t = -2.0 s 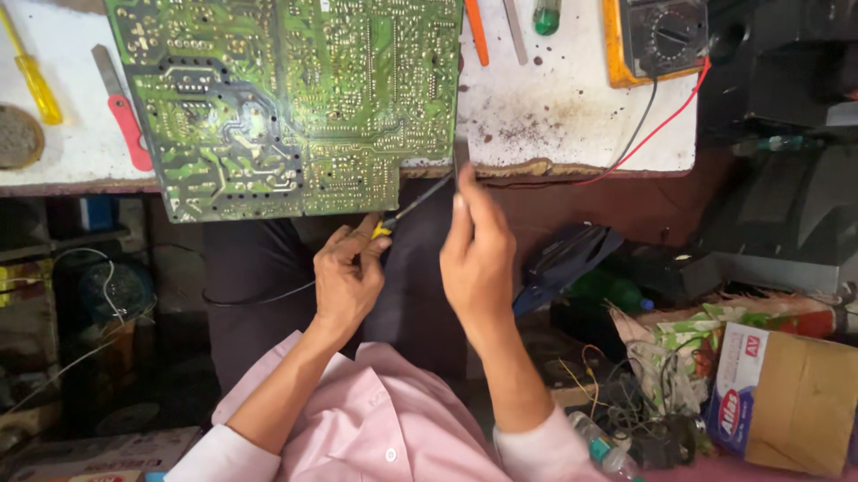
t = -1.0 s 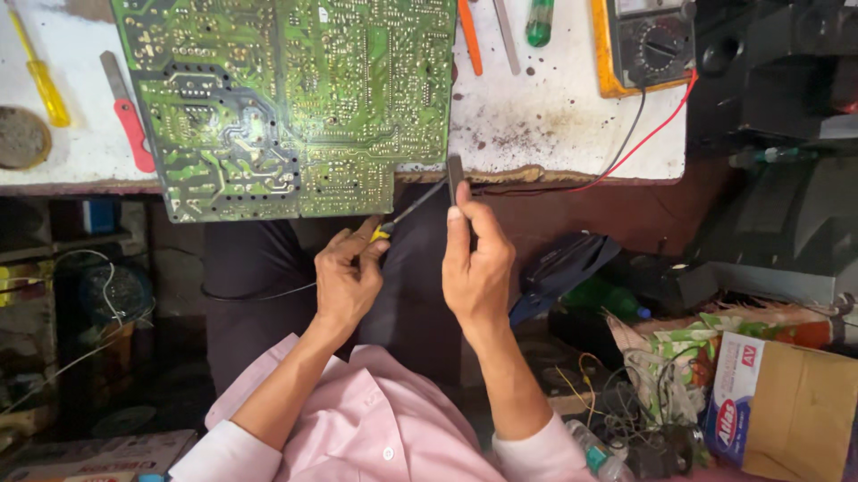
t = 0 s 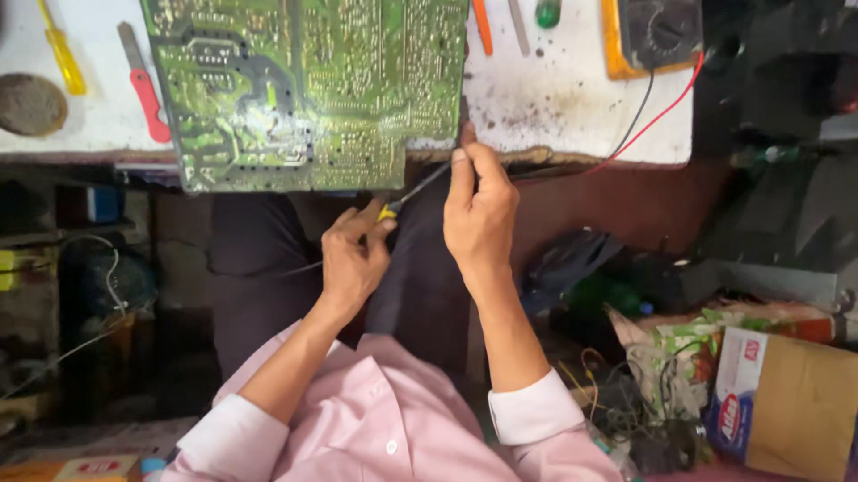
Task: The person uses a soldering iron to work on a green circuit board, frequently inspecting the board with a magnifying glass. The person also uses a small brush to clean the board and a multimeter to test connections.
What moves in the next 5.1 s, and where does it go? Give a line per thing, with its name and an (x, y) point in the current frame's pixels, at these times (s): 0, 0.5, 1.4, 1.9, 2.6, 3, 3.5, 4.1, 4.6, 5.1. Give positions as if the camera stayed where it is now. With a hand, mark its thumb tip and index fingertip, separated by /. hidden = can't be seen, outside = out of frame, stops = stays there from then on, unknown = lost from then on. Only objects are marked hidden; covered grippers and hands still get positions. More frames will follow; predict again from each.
yellow soldering iron: (389, 212) (374, 218) (91, 312) (79, 259) outside outside outside (376, 265) (445, 253) (690, 261)
green circuit board: (308, 54) (308, 54) (308, 54) (308, 54) (308, 54) (308, 54) (308, 54) (308, 54) (295, 41) (251, 44)
flat metal file: (465, 127) (445, 261) hidden hidden hidden hidden hidden hidden hidden hidden
left hand: (391, 207)/(393, 175) (389, 209)/(389, 185) (70, 322)/(164, 301) (24, 283)/(129, 235) outside outside outside (75, 210)/(16, 207) (267, 187)/(297, 186) (294, 181)/(315, 170)
right hand: (463, 167)/(464, 153) (441, 272)/(455, 256) (253, 140)/(259, 120) (128, 324)/(102, 315) outside outside outside (383, 279)/(395, 264) (460, 271)/(479, 236) (721, 280)/(714, 263)

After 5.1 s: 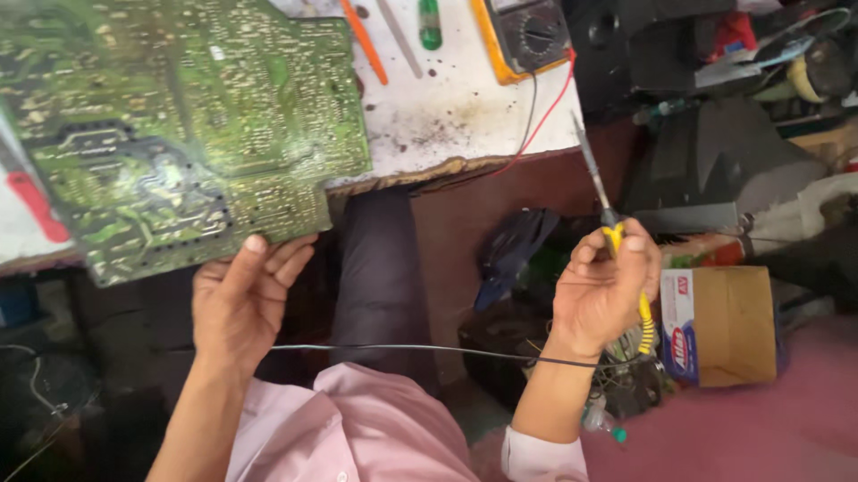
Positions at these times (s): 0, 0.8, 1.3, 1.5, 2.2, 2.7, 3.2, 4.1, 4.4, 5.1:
yellow soldering iron: (613, 232) (540, 179) (560, 172) (556, 170) (551, 166) (542, 164) (517, 143) (481, 172) (477, 171) (500, 186)
green circuit board: (174, 114) (202, 110) (205, 111) (206, 109) (204, 104) (201, 98) (196, 92) (195, 90) (196, 89) (188, 84)
left hand: (256, 241)/(273, 226) (274, 218)/(285, 204) (271, 221)/(280, 208) (270, 218)/(278, 209) (268, 218)/(278, 207) (269, 217)/(279, 204) (268, 217)/(277, 204) (267, 219)/(276, 203) (266, 218)/(277, 204) (264, 227)/(276, 217)
right hand: (639, 241)/(631, 229) (551, 181)/(545, 168) (571, 175)/(567, 165) (566, 171)/(562, 163) (563, 167)/(559, 161) (557, 165)/(553, 157) (528, 148)/(526, 138) (493, 176)/(488, 165) (488, 174)/(483, 163) (525, 187)/(513, 175)

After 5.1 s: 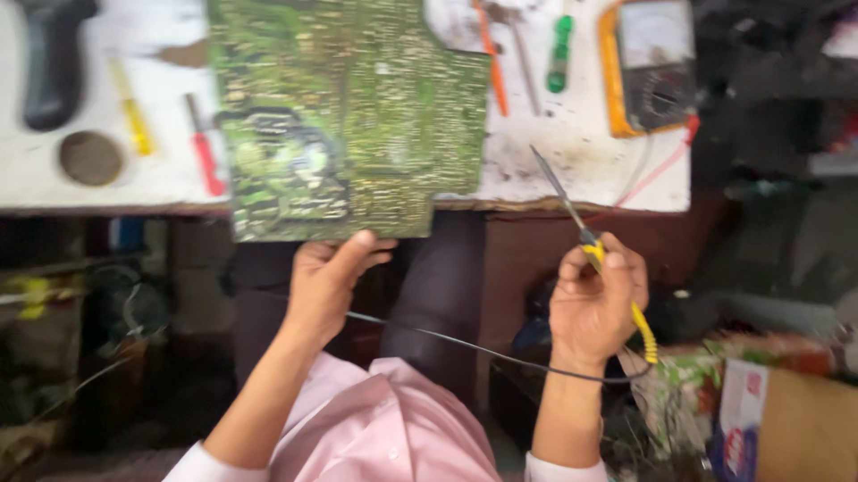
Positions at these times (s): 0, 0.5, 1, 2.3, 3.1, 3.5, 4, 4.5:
yellow soldering iron: (594, 249) (489, 217) (450, 200) (442, 201) (432, 206) (427, 208) (427, 205) (418, 213)
green circuit board: (342, 104) (329, 98) (315, 91) (318, 91) (310, 92) (306, 92) stops
left hand: (365, 237)/(377, 230) (297, 269)/(291, 301) (201, 219)/(167, 201) (245, 237)/(179, 170) (239, 238)/(177, 172) (236, 241)/(170, 175) (234, 238)/(169, 173) (236, 238)/(177, 173)
right hand: (621, 257)/(609, 242) (516, 221)/(501, 210) (474, 197)/(459, 187) (467, 195)/(453, 187) (454, 203)/(442, 194) (453, 206)/(439, 198) (452, 202)/(440, 193) (442, 214)/(430, 203)

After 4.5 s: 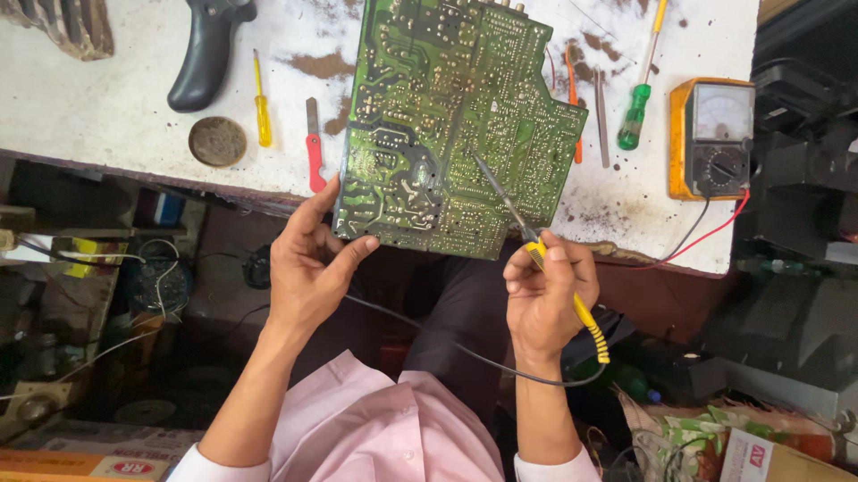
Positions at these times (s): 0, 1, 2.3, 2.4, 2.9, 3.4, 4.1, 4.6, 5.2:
yellow soldering iron: (535, 246) (539, 243) (593, 266) (595, 265) (610, 283) (622, 307) (693, 268) (617, 326) (436, 312)
black magnifying glass: (214, 27) (214, 27) (210, 108) (218, 142) (252, 204) (238, 216) (277, 202) (278, 200) (122, 203)
left hand: (372, 242)/(337, 178) (373, 243)/(333, 179) (266, 185)/(239, 143) (273, 215)/(242, 173) (308, 256)/(281, 237) (327, 261)/(301, 260) (338, 255)/(307, 232) (322, 254)/(297, 235) (172, 234)/(148, 240)
right hand: (561, 251)/(547, 239) (568, 246)/(551, 237) (623, 271)/(608, 259) (626, 269)/(612, 257) (639, 287)/(622, 273) (643, 314)/(635, 299) (698, 253)/(693, 262) (641, 328)/(635, 330) (445, 317)/(444, 301)

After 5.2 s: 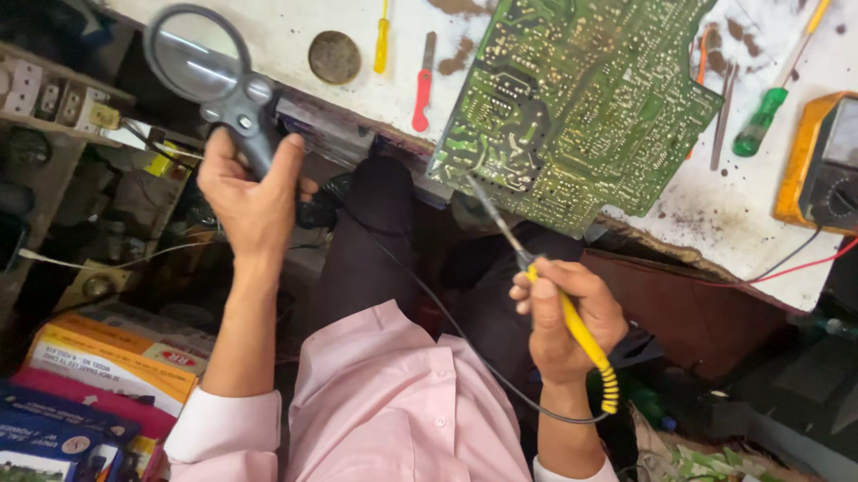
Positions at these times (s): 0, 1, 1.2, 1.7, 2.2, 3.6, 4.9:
yellow soldering iron: (535, 272) (302, 71) (333, 87) (518, 274) (653, 285) (675, 199) (673, 198)
black magnifying glass: (231, 103) (116, 124) (136, 129) (248, 139) (349, 146) (391, 21) (399, 22)
left hand: (294, 136)/(272, 136) (186, 152)/(166, 154) (202, 159)/(178, 160) (316, 185)/(283, 169) (402, 195)/(376, 182) (433, 85)/(417, 55) (440, 98)/(423, 63)
right hand: (545, 279)/(547, 262) (294, 71)/(297, 58) (330, 89)/(336, 85) (532, 283)/(534, 271) (667, 301)/(669, 283) (678, 205)/(684, 188) (681, 206)/(682, 189)

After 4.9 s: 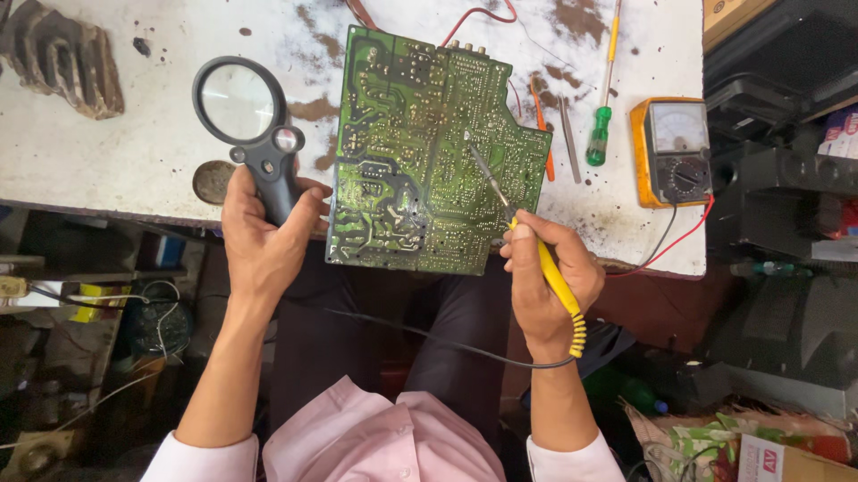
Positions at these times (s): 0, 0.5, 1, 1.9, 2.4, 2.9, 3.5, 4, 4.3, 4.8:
yellow soldering iron: (517, 224) (628, 296) (654, 305) (647, 299) (641, 309) (645, 308) (641, 287) (558, 239) (543, 233) (538, 229)
black magnifying glass: (260, 147) (294, 179) (356, 214) (355, 215) (364, 214) (359, 214) (482, 220) (476, 208) (474, 206) (471, 203)
left hand: (314, 194)/(291, 171) (344, 214)/(317, 214) (379, 237)/(366, 243) (381, 236)/(365, 242) (388, 238)/(375, 238) (384, 241)/(371, 249) (483, 252)/(454, 254) (478, 237)/(448, 235) (477, 233)/(454, 226) (473, 231)/(447, 228)
right hand: (524, 228)/(522, 215) (654, 301)/(640, 288) (665, 311)/(662, 303) (658, 303)/(655, 294) (654, 314)/(651, 305) (658, 316)/(655, 305) (671, 292)/(657, 285) (580, 240)/(569, 235) (564, 233)/(552, 226) (560, 227)/(548, 223)

